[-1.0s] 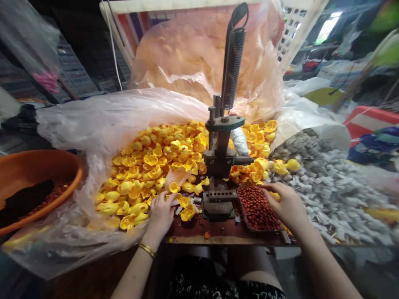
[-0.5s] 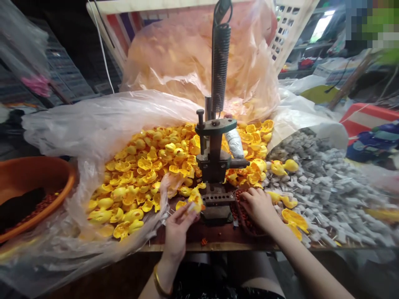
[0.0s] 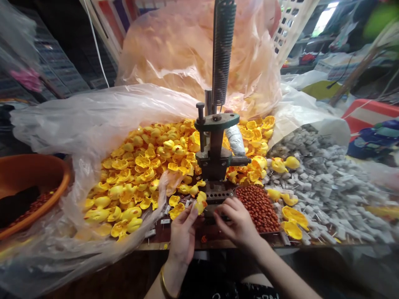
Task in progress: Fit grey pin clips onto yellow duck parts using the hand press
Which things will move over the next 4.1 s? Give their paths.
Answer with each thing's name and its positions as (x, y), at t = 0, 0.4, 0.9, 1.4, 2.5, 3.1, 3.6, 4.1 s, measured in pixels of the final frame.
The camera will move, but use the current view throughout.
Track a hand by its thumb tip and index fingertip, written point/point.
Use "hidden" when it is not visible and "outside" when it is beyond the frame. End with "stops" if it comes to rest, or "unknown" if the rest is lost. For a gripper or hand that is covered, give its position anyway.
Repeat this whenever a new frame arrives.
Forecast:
wrapped press lever: (235, 139) (235, 139) (235, 139) (235, 139) (241, 121) (278, 146) (235, 137) (235, 137)
yellow duck shell: (201, 202) (202, 204) (203, 205) (167, 204) (212, 190) (213, 191) (198, 192) (200, 268)
grey pin clip: hidden hidden hidden hidden (208, 191) (209, 192) (193, 194) hidden
left hand: (196, 208)/(195, 202) (200, 211)/(200, 208) (202, 213)/(202, 209) (166, 213)/(168, 202) (212, 196)/(213, 194) (213, 197)/(213, 197) (201, 193)/(201, 193) (201, 264)/(202, 263)
right hand: (219, 211)/(219, 215) (214, 213)/(211, 214) (211, 214)/(210, 217) (194, 200)/(186, 192) (236, 77)/(233, 94) (296, 99)/(264, 101) (260, 148)/(256, 139) (207, 272)/(199, 263)

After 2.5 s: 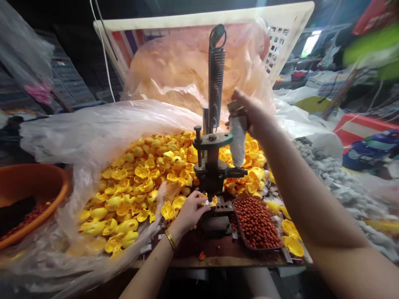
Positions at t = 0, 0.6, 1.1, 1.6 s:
wrapped press lever: (238, 135) (270, 161) (232, 150) (232, 150)
yellow duck shell: (211, 201) (212, 202) (197, 204) (198, 287)
grey pin clip: (208, 203) (208, 204) (192, 205) hidden
left hand: (211, 207)/(212, 206) (212, 209)/(212, 208) (200, 205)/(200, 205) (200, 283)/(200, 281)
right hand: (231, 97)/(229, 110) (280, 122)/(255, 120) (256, 161)/(252, 152) (206, 293)/(198, 282)

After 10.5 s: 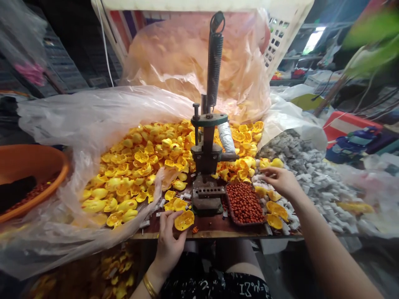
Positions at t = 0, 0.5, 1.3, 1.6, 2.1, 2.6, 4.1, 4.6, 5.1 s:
wrapped press lever: (226, 136) (226, 136) (226, 136) (226, 136) (226, 136) (226, 136) (227, 127) stops
yellow duck shell: (184, 220) (192, 211) (188, 212) (193, 204) (197, 206) (194, 201) (202, 184) stops
grey pin clip: (257, 177) (222, 199) (187, 216) (188, 207) (191, 209) (190, 205) (199, 183) stops
left hand: (185, 224)/(183, 212) (188, 217)/(191, 206) (191, 219)/(191, 207) (191, 211)/(191, 204) (196, 212)/(197, 204) (198, 206)/(199, 199) (202, 185)/(204, 183) (202, 186)/(204, 183) (202, 187)/(205, 187)
right hand: (258, 178)/(257, 175) (219, 200)/(221, 196) (236, 194)/(234, 195) (222, 200)/(218, 201) (204, 214)/(202, 215) (202, 205)/(204, 207) (224, 98)/(222, 104) (224, 99)/(225, 98) (224, 98)/(225, 100)

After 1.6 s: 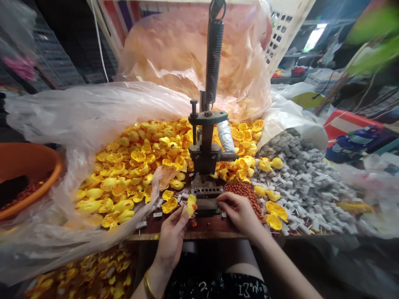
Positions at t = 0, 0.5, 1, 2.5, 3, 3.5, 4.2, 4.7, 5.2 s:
wrapped press lever: (225, 135) (225, 135) (225, 135) (227, 126) (228, 125) (229, 124) (230, 120) (225, 136) (225, 136)
yellow duck shell: (191, 205) (195, 207) (192, 202) (201, 184) (201, 184) (202, 184) (195, 181) hidden hidden
yellow duck shell: (170, 205) (170, 205) (170, 205) (170, 205) (170, 205) (170, 205) (170, 205) (170, 205) (184, 201)
grey pin clip: (186, 208) (188, 211) (188, 206) (198, 184) (197, 184) (199, 185) (194, 183) hidden hidden
left hand: (189, 213)/(189, 205) (194, 214)/(195, 205) (196, 207)/(198, 200) (201, 186)/(203, 183) (200, 187)/(203, 184) (200, 187)/(204, 188) (194, 185)/(196, 184) unknown
right hand: (221, 201)/(217, 202) (202, 216)/(200, 217) (200, 206)/(202, 208) (224, 96)/(222, 102) (224, 97)/(225, 96) (224, 95)/(225, 97) (234, 81)/(227, 95) (252, 182)/(256, 184) (225, 198)/(223, 192)

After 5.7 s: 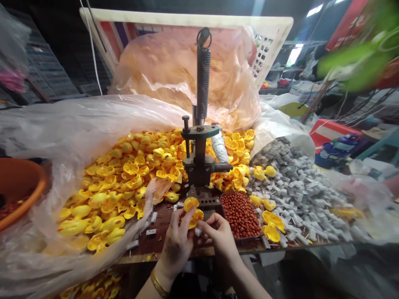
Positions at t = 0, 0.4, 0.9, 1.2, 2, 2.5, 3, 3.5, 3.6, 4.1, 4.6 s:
wrapped press lever: (219, 147) (219, 147) (219, 147) (219, 147) (219, 147) (219, 147) (219, 147) (219, 147) (219, 147) (229, 131) (219, 146)
yellow duck shell: (195, 218) (192, 216) (193, 215) (182, 207) (188, 207) (187, 199) (188, 198) (200, 195) (200, 194) (197, 193) hidden
grey pin clip: (198, 232) (198, 226) hidden hidden (181, 210) (182, 202) (185, 203) (196, 197) (196, 197) (193, 195) hidden
left hand: (189, 223)/(195, 207) (187, 219)/(192, 207) (188, 223)/(198, 210) (183, 213)/(181, 206) (186, 211)/(187, 205) (187, 204)/(187, 198) (192, 203)/(193, 198) (197, 199)/(199, 202) (196, 200)/(199, 202) (197, 195)/(199, 196) (136, 245)/(133, 247)
right hand: (198, 219)/(208, 226) (200, 216)/(208, 224) (201, 212)/(209, 217) (234, 203)/(234, 210) (194, 217)/(189, 218) (197, 208)/(194, 207) (198, 206)/(196, 206) (232, 137)/(226, 144) (226, 118)/(220, 129) (228, 100)/(218, 113) (254, 187)/(257, 190)

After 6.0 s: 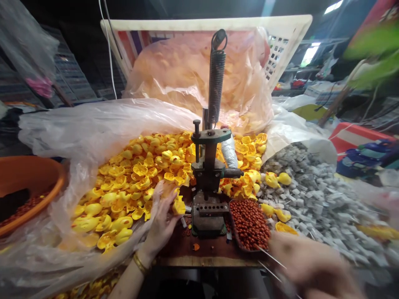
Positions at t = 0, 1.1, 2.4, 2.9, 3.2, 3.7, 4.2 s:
wrapped press lever: (229, 151) (229, 151) (229, 151) (238, 136) (228, 150) stops
yellow duck shell: (179, 205) (188, 214) (208, 199) (203, 198) hidden hidden hidden
grey pin clip: (286, 284) (186, 223) (203, 202) (198, 199) hidden hidden hidden
left hand: (179, 212)/(179, 194) (191, 228)/(187, 222) (207, 205)/(208, 206) (207, 200)/(206, 203) unknown
right hand: (285, 279)/(265, 255) (241, 213)/(240, 219) (236, 120)/(230, 131) (240, 102)/(228, 115) (259, 175)/(260, 176) (263, 192)/(266, 194) (237, 210)/(229, 208)

